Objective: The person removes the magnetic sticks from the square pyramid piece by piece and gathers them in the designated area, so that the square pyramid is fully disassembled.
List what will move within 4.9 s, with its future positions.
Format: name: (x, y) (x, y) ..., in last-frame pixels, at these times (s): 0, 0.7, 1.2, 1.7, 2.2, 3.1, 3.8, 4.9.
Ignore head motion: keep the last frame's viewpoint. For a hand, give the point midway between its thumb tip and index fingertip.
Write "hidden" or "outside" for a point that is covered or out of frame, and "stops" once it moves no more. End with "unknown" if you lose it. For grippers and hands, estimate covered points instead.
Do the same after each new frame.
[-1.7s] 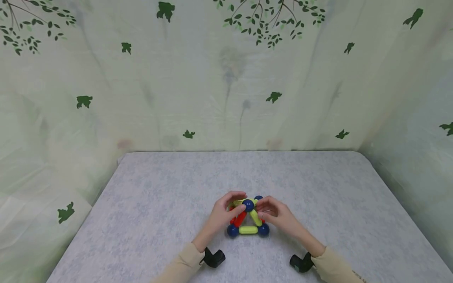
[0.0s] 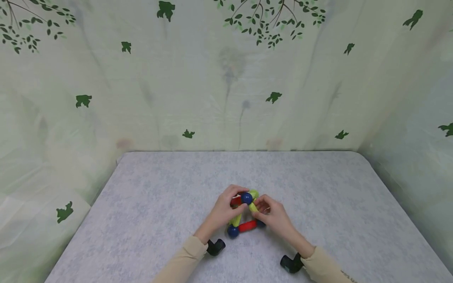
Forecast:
blue magnetic ball: (247, 198) (245, 198) (247, 201) (246, 200) (246, 199) (250, 203) (247, 200) (234, 168)
blue magnetic ball: (233, 231) (230, 227) (230, 228) hidden hidden hidden (233, 202) (233, 202)
blue magnetic ball: (260, 224) (259, 228) (260, 230) (244, 234) (233, 228) stops
blue magnetic ball: hidden hidden hidden hidden (253, 194) (261, 200) stops
lime green magnetic ball: (253, 195) (257, 198) (261, 202) hidden hidden (263, 229) (263, 233) (263, 233)
lime green magnetic stick: (236, 220) (234, 216) (234, 215) (235, 203) (236, 203) (239, 202) stops
lime green magnetic stick: (253, 208) (252, 213) (254, 218) (244, 220) (236, 218) stops
lime green magnetic stick: hidden (254, 198) (256, 201) (256, 207) (254, 208) (255, 219) stops
red magnetic stick: (236, 201) (236, 199) (238, 200) hidden hidden (257, 201) stops
red magnetic stick: (248, 226) (245, 227) (245, 228) (234, 225) hidden hidden (232, 216) (232, 216)
lime green magnetic stick: hidden hidden hidden (254, 223) (248, 224) (248, 229) stops
red magnetic stick: hidden hidden hidden hidden (255, 201) (261, 215) stops
left hand: (242, 198) (242, 198) (243, 201) (242, 201) (244, 199) (247, 204) (243, 197) (229, 168)
right hand: (246, 209) (246, 213) (247, 201) (247, 207) (247, 210) (250, 200) stops

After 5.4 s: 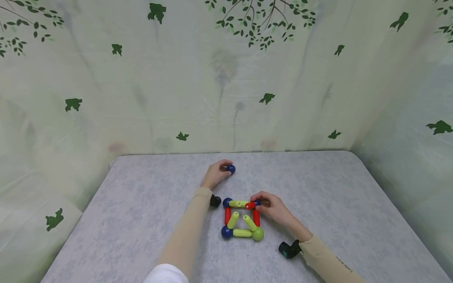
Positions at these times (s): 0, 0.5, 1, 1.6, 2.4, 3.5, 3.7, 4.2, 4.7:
lime green magnetic stick: (236, 204) (236, 204) (235, 204) (227, 195) (194, 176) stops
left hand: (225, 168) (220, 175) (229, 205) (222, 195) (188, 176) (214, 202) (228, 220) (231, 222) (228, 216)

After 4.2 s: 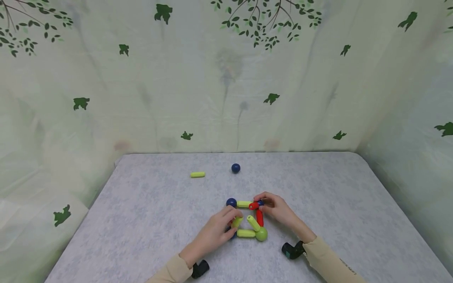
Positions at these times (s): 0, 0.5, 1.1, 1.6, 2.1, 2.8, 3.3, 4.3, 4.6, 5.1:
lime green magnetic stick: (237, 222) (235, 217) (207, 190) (198, 180) (198, 176) stops
lime green magnetic stick: (253, 223) (253, 223) (253, 223) (253, 223) (253, 223) (253, 224) (247, 223) (196, 182) stops
left hand: (234, 222) (232, 215) (202, 190) (190, 180) (191, 176) (246, 225) (239, 223) (187, 181) (188, 180) (223, 193)

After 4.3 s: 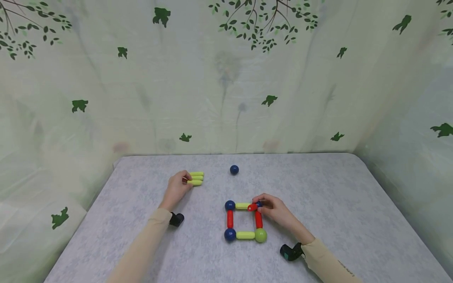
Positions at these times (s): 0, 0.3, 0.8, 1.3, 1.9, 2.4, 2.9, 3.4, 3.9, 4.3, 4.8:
blue magnetic ball: (229, 206) (229, 206) (229, 206) (229, 206) (229, 206) (229, 206) (229, 206) (229, 206) (229, 206) (226, 191) (229, 177)
red magnetic stick: (253, 208) (253, 208) (253, 208) (253, 207) (225, 194) (198, 187) stops
left hand: (185, 182) (186, 182) (221, 195) (245, 208) (215, 195) (187, 187) (185, 185) (211, 197) (225, 210) (223, 192) (225, 176)

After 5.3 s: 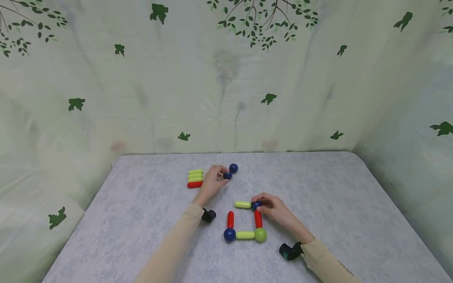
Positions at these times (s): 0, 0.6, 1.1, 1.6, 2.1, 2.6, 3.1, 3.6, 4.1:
lime green magnetic stick: (243, 204) (243, 207) (225, 198) (194, 190) stops
red magnetic stick: (230, 220) (230, 220) (230, 220) (230, 220) (230, 220) (230, 219) (228, 217) (195, 195) (195, 193)
left hand: (223, 178) (237, 206) (219, 199) (187, 190) (189, 188) (226, 217) (221, 216) (188, 195) (188, 194)

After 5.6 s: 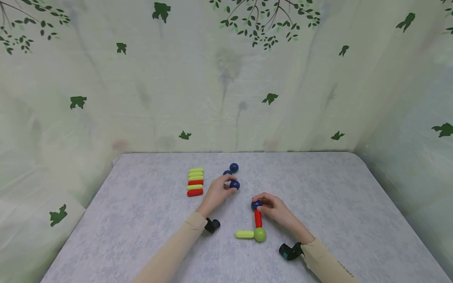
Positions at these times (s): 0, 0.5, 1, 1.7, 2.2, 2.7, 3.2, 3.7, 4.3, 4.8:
blue magnetic ball: (256, 205) (256, 206) (256, 206) (256, 205) (256, 205) (258, 207) (262, 210) (261, 216) stops
lime green magnetic ball: (260, 234) (260, 234) (260, 234) (260, 234) (260, 234) (247, 234) (236, 223) (233, 217) (225, 185) (227, 182)
lime green magnetic stick: (245, 234) (245, 234) (245, 234) (237, 225) (196, 198) stops
red magnetic stick: (258, 219) (258, 219) (258, 219) (258, 219) (258, 219) (254, 220) (250, 217) stops
left hand: (230, 184) (231, 178) (239, 224) (232, 225) (189, 199) (202, 202) (231, 221) (232, 219) (221, 185) (227, 185)
right hand: (248, 204) (248, 204) (248, 204) (248, 204) (248, 204) (248, 205) (252, 209) (252, 213) stops

